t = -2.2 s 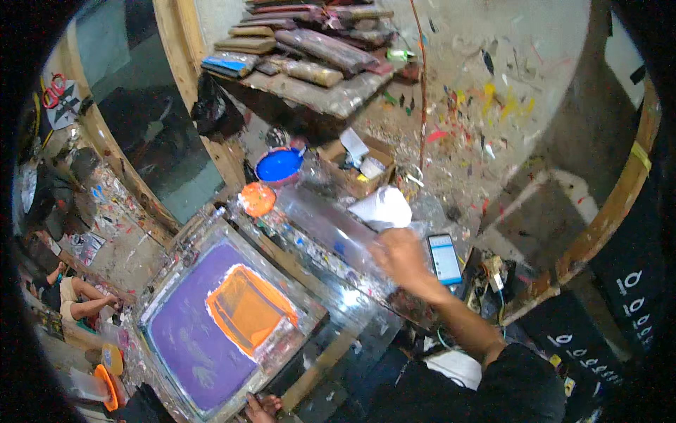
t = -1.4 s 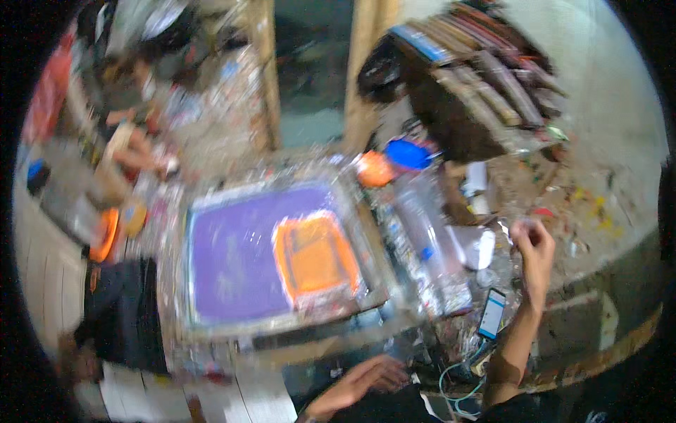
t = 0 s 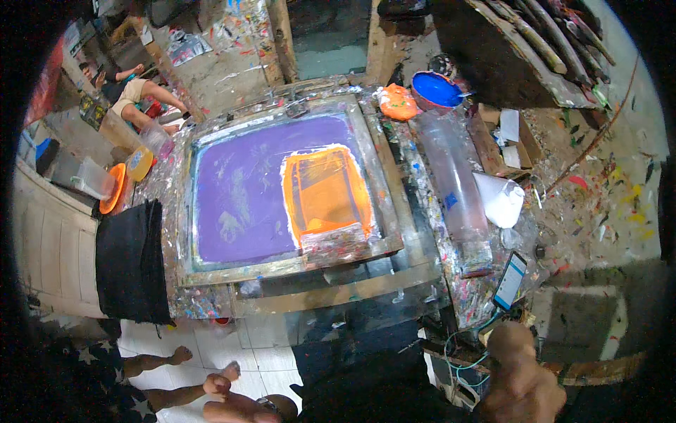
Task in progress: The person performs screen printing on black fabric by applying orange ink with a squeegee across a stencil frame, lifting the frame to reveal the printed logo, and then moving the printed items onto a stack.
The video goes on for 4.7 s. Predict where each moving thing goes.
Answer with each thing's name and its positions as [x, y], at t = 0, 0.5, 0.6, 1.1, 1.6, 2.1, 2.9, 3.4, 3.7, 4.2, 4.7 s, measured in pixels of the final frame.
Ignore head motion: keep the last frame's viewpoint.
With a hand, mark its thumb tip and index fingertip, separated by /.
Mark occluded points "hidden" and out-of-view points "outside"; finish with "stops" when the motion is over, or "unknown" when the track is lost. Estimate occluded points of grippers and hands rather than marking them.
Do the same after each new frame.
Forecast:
purple screen printing frame: [287, 192] [287, 192] [287, 192] [287, 192] [287, 192] [259, 198] [259, 192] [217, 67] [227, 56] stops
small ink-stained squeegee: [334, 242] hidden hidden hidden [315, 247] [318, 241] [312, 231] outside hidden hidden hidden
strip of clear tape: [505, 319] [563, 287] [563, 288] [478, 239] [248, 255] [236, 249] [204, 240] [260, 126] [317, 50] [321, 12] [315, 3]
left hand: [302, 389]/[279, 378] [551, 110]/[531, 108] [538, 69]/[517, 71] [486, 228]/[475, 199] [258, 287]/[231, 253] [255, 286]/[222, 251] [234, 286]/[190, 241] [223, 151]/[220, 111] [324, 64]/[316, 52] [325, 19]/[322, 18] [314, 7]/[323, 12]
right hand: outside [561, 284]/[560, 287] [560, 287]/[559, 290] [480, 253]/[479, 251] [324, 272]/[322, 252] [325, 236]/[315, 219] [303, 238]/[319, 213] outside outside outside outside

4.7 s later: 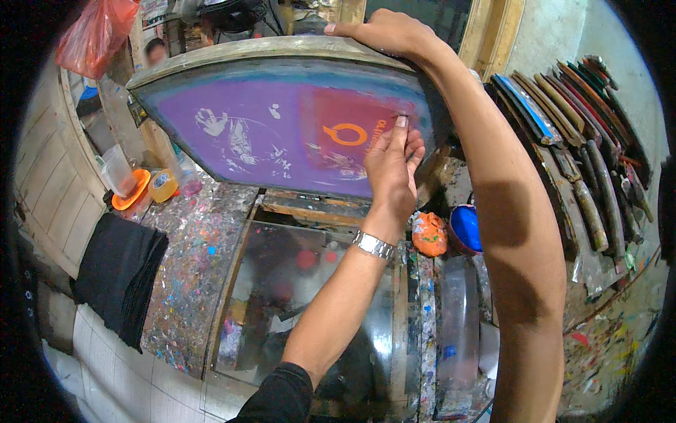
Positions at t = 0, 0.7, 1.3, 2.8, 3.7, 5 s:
purple screen printing frame: [294, 127] [302, 131] [314, 131] [265, 149] hidden [280, 287]
black fabric piece: hidden [106, 279] [109, 271] [276, 340] hidden [267, 393]
left hand: [399, 121]/[407, 128] [175, 264]/[167, 250] [141, 270]/[138, 274] [291, 371]/[284, 340] unknown
right hand: [322, 34]/[360, 39] [353, 40]/[389, 56] [377, 41]/[410, 55] [305, 71]/[343, 67] unknown

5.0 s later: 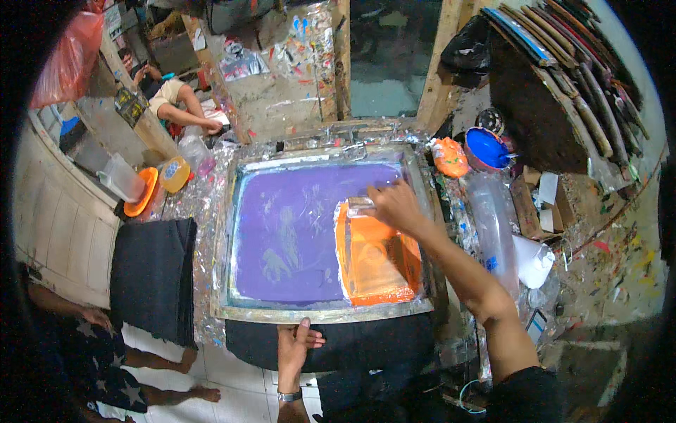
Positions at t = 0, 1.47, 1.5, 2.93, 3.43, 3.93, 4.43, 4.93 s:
purple screen printing frame: [322, 235] [329, 229] [328, 233] [300, 113] [293, 104] [304, 103] [322, 97] [329, 91]
small ink-stained squeegee: [372, 206] [381, 215] [383, 228] hidden hidden hidden hidden hidden
black fabric piece: [333, 344] [333, 344] [333, 344] [334, 300] [311, 310] [247, 286] [205, 304] [205, 304]
black fabric piece: hidden hidden hidden hidden hidden [340, 329] [330, 291] [334, 286]
left hand: [306, 318]/[301, 322] [307, 315]/[302, 318] [307, 316]/[302, 319] [444, 330]/[445, 312] [279, 302]/[274, 301] [160, 267]/[154, 256] [393, 320]/[387, 285] [413, 304]/[407, 269]
right hand: [371, 210]/[375, 194] [377, 217]/[382, 205] [380, 233]/[385, 222] [357, 9]/[416, 35] [378, 8]/[403, 17] [379, 8]/[406, 17] [360, 9]/[385, 9] [360, 9]/[392, 14]

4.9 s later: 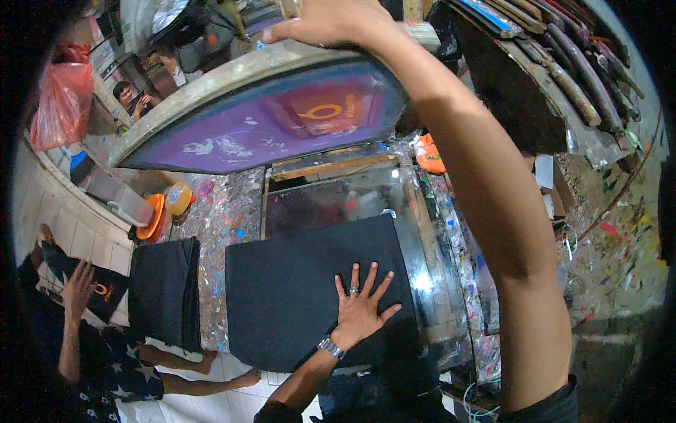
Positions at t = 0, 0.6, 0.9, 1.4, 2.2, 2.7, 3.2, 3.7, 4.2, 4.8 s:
purple screen printing frame: [266, 118] [302, 244] [307, 243] [309, 242] [305, 248] [309, 243] [312, 245] [309, 239] [315, 243] [252, 183]
small ink-stained squeegee: hidden [364, 277] [355, 225] [345, 206] [369, 257] [361, 287] [352, 218] [350, 218] [364, 299] [303, 123]
black fabric piece: [317, 294] [320, 347] stops
left hand: [397, 308]/[388, 274] [299, 319]/[297, 313] [304, 322]/[303, 319] [310, 326]/[309, 327] [308, 326]/[308, 327] [308, 323]/[304, 324] [306, 322]/[310, 328] [307, 322]/[305, 323] [306, 324]/[307, 325] [391, 299]/[369, 283]
right hand: [272, 38]/[316, 29] [359, 287]/[359, 266] [357, 235]/[354, 227] [342, 211]/[344, 201] [366, 262]/[376, 250] [357, 292]/[371, 272] [355, 226]/[357, 214] [346, 223]/[350, 210] [370, 302]/[371, 292] [290, 136]/[347, 109]

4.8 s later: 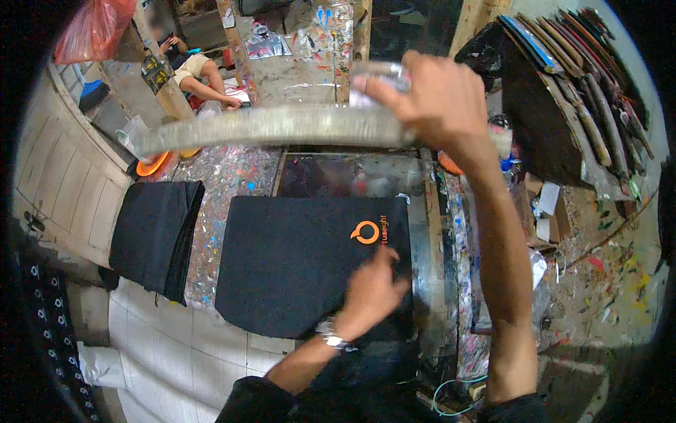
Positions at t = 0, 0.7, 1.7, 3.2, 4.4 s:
purple screen printing frame: [312, 125] [322, 82] [325, 70] [325, 200] [329, 210]
small ink-stained squeegee: [380, 85] hidden hidden [373, 246] [359, 247]
black fabric piece: [312, 264] [333, 265] [251, 250] [157, 229] hidden
left hand: [401, 276]/[383, 257] [427, 318]/[425, 309] [198, 197]/[213, 190] [297, 266]/[294, 259] [293, 282]/[297, 289]
right hand: [368, 91]/[420, 86] outside/[423, 17] outside/[431, 6] [366, 244]/[379, 221] [357, 246]/[357, 237]

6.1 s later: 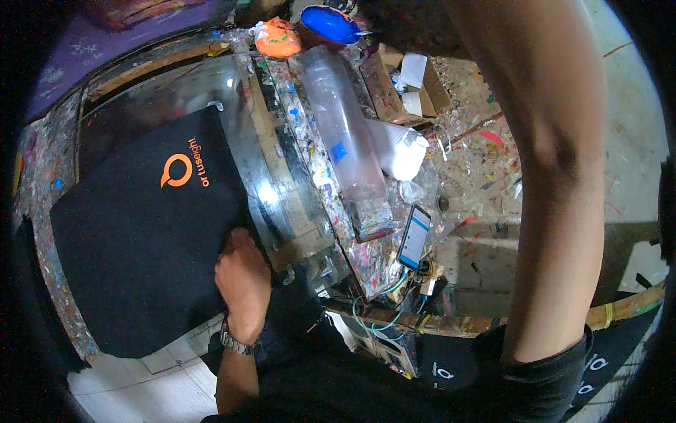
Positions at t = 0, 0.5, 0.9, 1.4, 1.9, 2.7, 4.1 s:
purple screen printing frame: hidden hidden hidden [102, 7] hidden hidden [119, 174]
black fabric piece: [153, 233] [169, 243] [163, 256] [132, 277] [33, 249] hidden hidden
bundle of black fabric pieces: hidden hidden hidden hidden [125, 311] [134, 248] [177, 304]
left hand: [250, 245]/[247, 243] [292, 290]/[297, 278] [111, 315]/[99, 323] [100, 294]/[112, 287] unknown

